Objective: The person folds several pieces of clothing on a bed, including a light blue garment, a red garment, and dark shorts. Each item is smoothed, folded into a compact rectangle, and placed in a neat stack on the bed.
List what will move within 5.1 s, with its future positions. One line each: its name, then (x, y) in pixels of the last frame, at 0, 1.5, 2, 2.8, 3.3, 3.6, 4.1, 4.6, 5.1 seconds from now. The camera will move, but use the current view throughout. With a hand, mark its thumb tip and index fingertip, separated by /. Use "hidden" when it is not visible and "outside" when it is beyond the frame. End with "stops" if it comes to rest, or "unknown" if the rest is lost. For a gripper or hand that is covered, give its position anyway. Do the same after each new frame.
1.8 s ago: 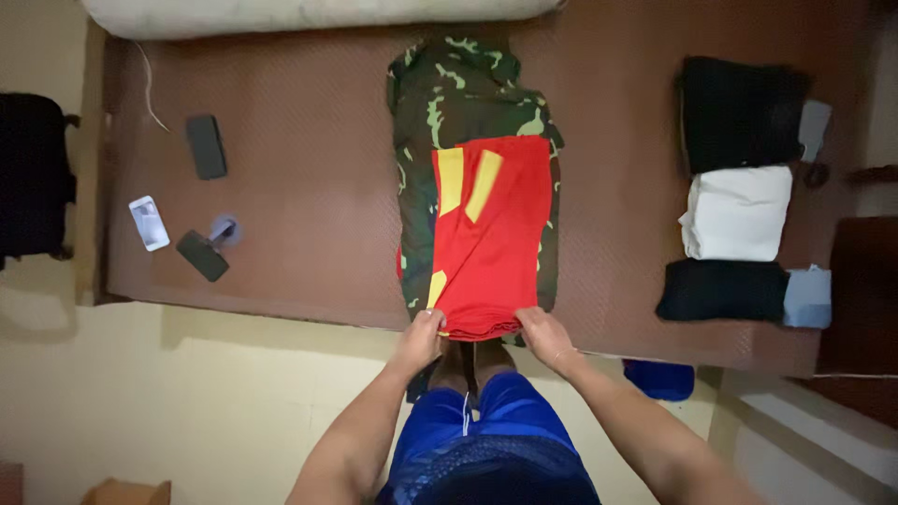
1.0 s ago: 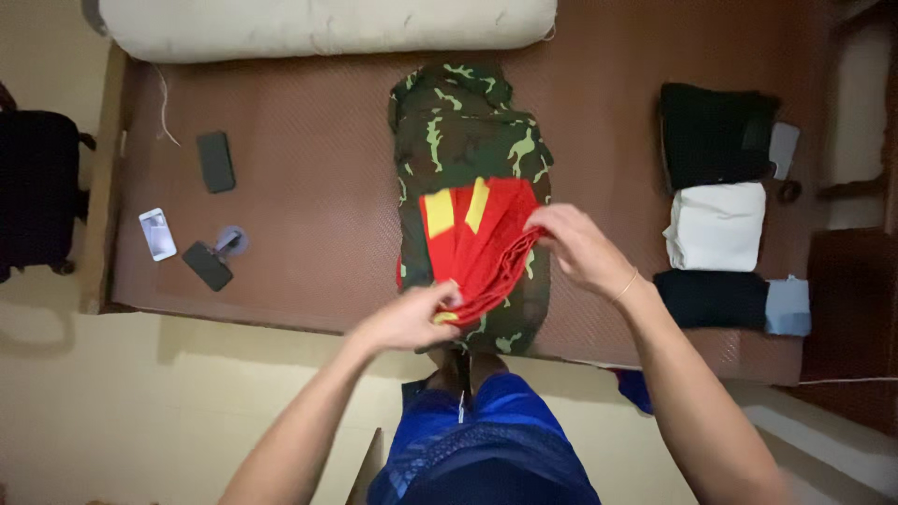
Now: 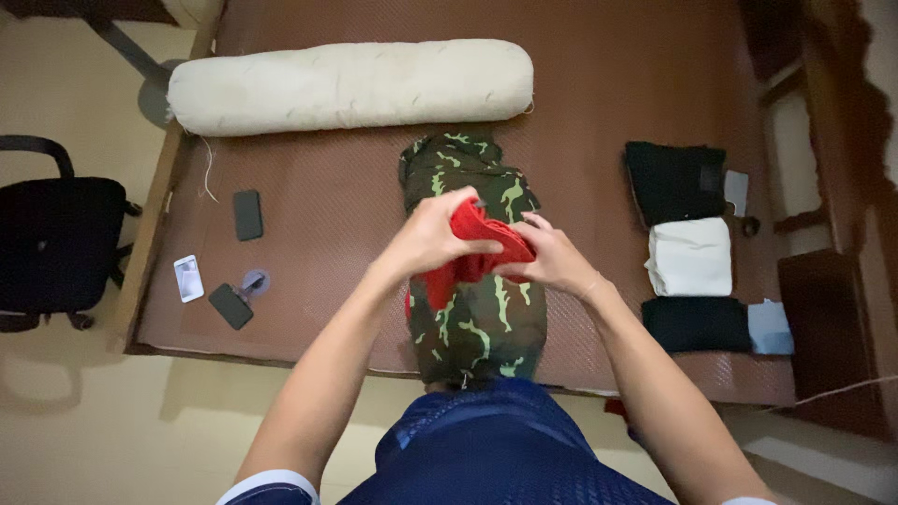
red garment with yellow trim: (480, 245) (479, 140) (470, 234) (472, 278) (471, 266) (471, 262) (472, 269) (474, 266) (476, 250)
left hand: (496, 250)/(474, 217) (433, 174)/(431, 154) (442, 309)/(447, 292) (449, 356)/(441, 342) (446, 287)/(439, 281) (446, 279)/(437, 276) (444, 310)/(431, 316) (442, 309)/(438, 295) (441, 233)/(435, 231)
right hand: (503, 272)/(503, 238) (553, 160)/(543, 144) (520, 298)/(518, 290) (519, 347)/(512, 338) (512, 284)/(513, 276) (511, 276)/(516, 265) (512, 312)/(524, 314) (526, 289)/(524, 289) (516, 229)/(519, 241)

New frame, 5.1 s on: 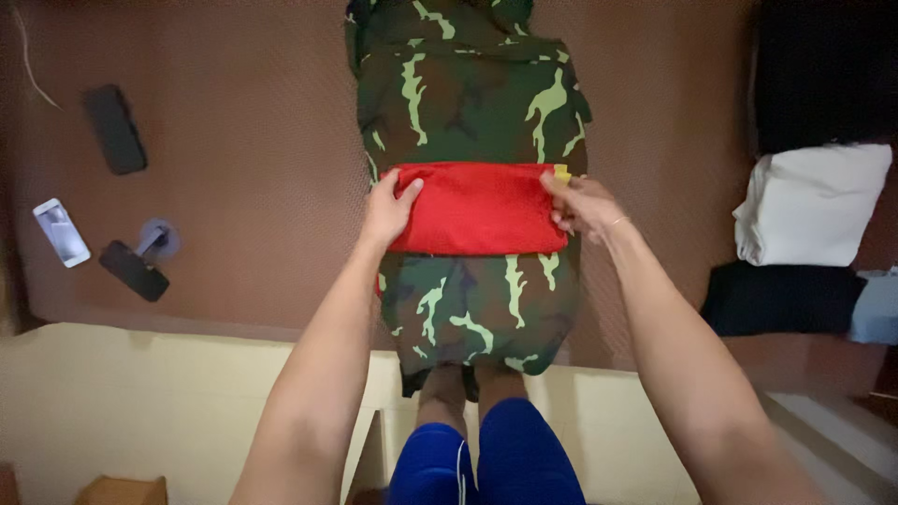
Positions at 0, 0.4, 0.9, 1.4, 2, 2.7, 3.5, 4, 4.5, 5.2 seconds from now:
red garment with yellow trim: (477, 209) (480, 203) (474, 202) (469, 207) (455, 202) (447, 199) (440, 207) (443, 200) (489, 259) outside
left hand: (418, 182)/(409, 175) (451, 186)/(429, 160) (437, 205)/(408, 170) (531, 233)/(517, 190) (424, 214)/(435, 208) (446, 214)/(435, 180) (425, 200)/(391, 188) (428, 195)/(393, 182) (482, 287)/(469, 247) outside/(584, 454)
right hand: (548, 175)/(550, 189) (522, 190)/(543, 153) (522, 195)/(543, 157) (543, 210)/(546, 206) (420, 253)/(432, 214) (448, 249)/(452, 208) (440, 218)/(459, 179) (444, 210)/(463, 170) (490, 293)/(474, 270) outside/(633, 497)

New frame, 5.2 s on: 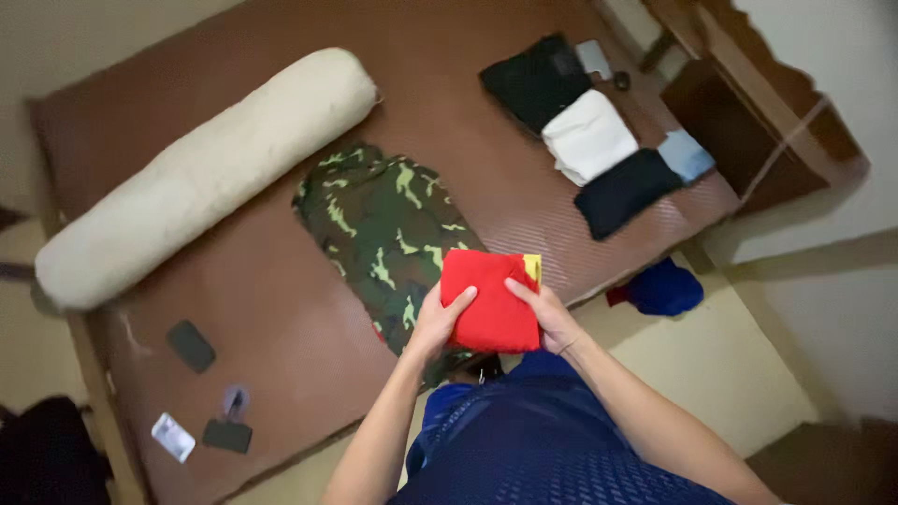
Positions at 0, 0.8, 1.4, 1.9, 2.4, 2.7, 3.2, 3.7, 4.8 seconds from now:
red garment with yellow trim: (491, 300) (653, 202) (693, 134) (682, 163) (690, 147) (685, 151) (692, 151) (692, 151) hidden
left hand: (470, 291)/(468, 275) (641, 203)/(612, 185) (625, 204)/(596, 206) (629, 227)/(608, 233) (646, 210)/(635, 217) (636, 224)/(624, 235) (613, 190)/(602, 193) (576, 294)/(560, 290) outside
right hand: (511, 283)/(498, 276) (669, 196)/(646, 201) (712, 135)/(702, 132) (699, 173)/(715, 170) (657, 164)/(671, 140) (654, 169)/(667, 146) (636, 203)/(627, 182) (608, 256)/(591, 246) outside

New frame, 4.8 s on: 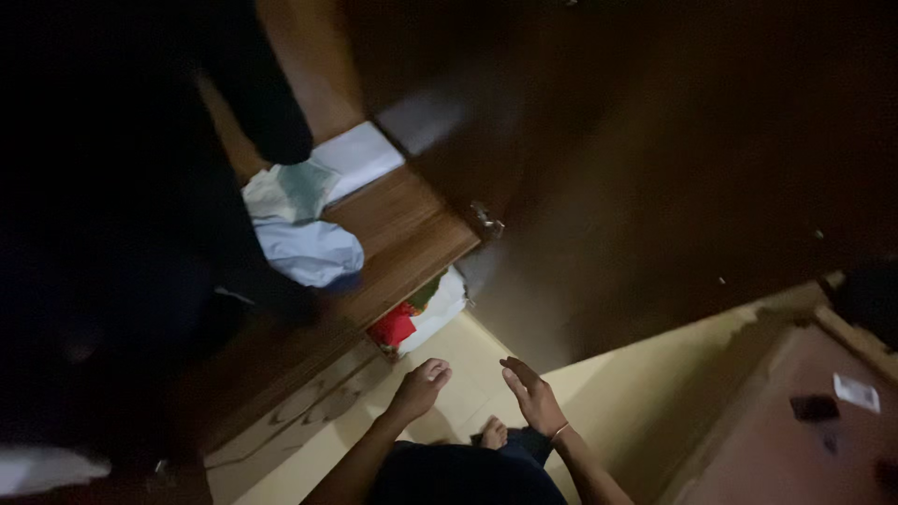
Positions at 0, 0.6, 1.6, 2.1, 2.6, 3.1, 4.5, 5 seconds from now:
navy shorts with pale inner side: (309, 252) (309, 252) (285, 252) (352, 276) (529, 311) (599, 461) outside (660, 495)
left hand: (448, 373)/(444, 370) (425, 359)/(422, 354) (315, 294)/(306, 269) (375, 254)/(382, 258) (495, 288)/(516, 305) (613, 408)/(604, 403) (611, 392)/(615, 393) outside
right hand: (508, 374)/(505, 364) (494, 342)/(489, 337) (382, 283)/(386, 286) (419, 300)/(419, 301) (492, 339)/(537, 313) (645, 495)/(656, 488) outside (637, 504)/(635, 490)

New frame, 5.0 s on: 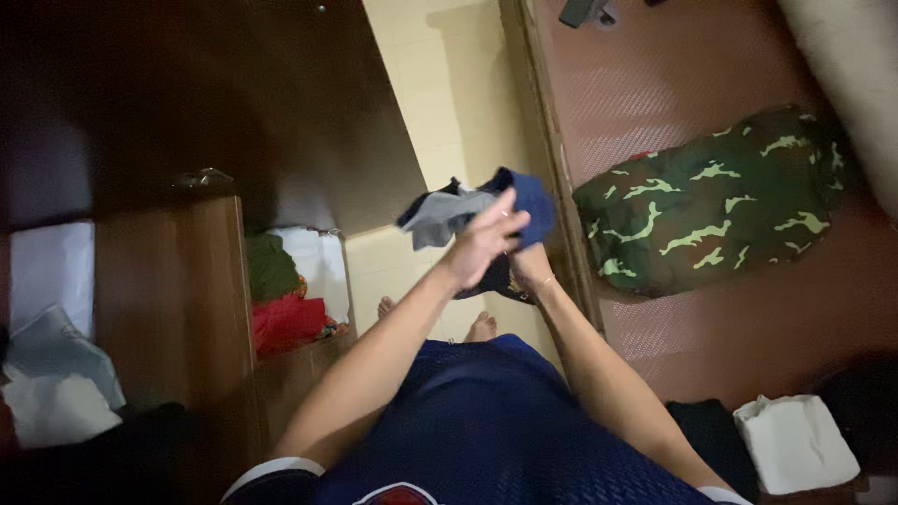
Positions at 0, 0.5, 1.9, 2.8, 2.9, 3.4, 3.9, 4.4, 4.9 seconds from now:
navy shorts with pale inner side: (484, 210) (517, 240) (450, 232) (458, 261) (467, 250) (489, 204) (494, 212) (490, 205) (507, 231)
left hand: (518, 215)/(519, 192) (511, 281)/(513, 237) (381, 184)/(382, 176) (381, 185)/(375, 182) (393, 185)/(389, 182) (431, 189)/(427, 173) (423, 166)/(419, 166) (447, 156)/(446, 137) (489, 155)/(490, 135)
right hand: (500, 225)/(493, 218) (524, 204)/(513, 195) (538, 255)/(552, 256) (526, 233)/(525, 236) (542, 215)/(541, 218) (556, 206)/(562, 203) (569, 189)/(591, 181) (575, 225)/(597, 224) (602, 257)/(621, 276)

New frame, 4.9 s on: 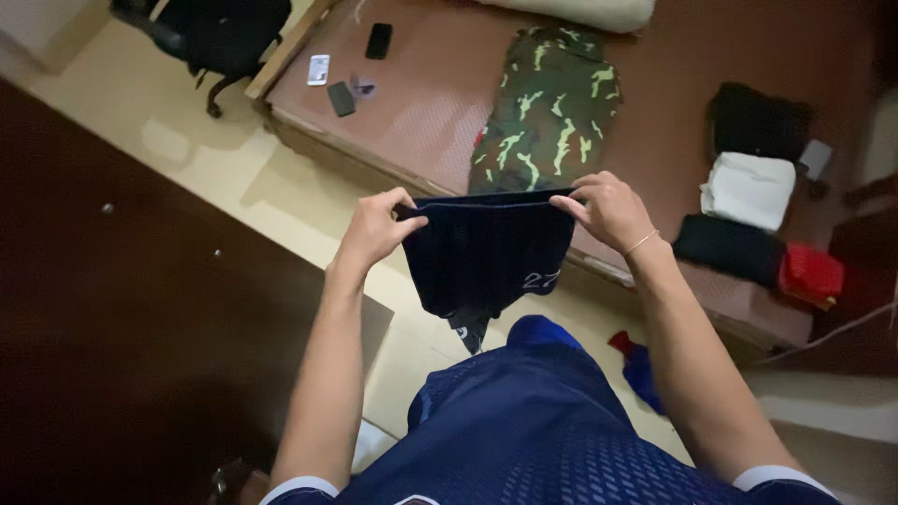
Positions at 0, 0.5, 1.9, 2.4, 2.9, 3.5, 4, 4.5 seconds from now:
navy shorts with pale inner side: (485, 252) (523, 202) outside outside outside outside outside outside
left hand: (423, 223)/(409, 211) (457, 164)/(450, 134) outside outside outside outside outside (561, 13)/outside
right hand: (555, 203)/(576, 202) (595, 169)/(618, 169) outside outside outside outside outside (618, 44)/(627, 15)

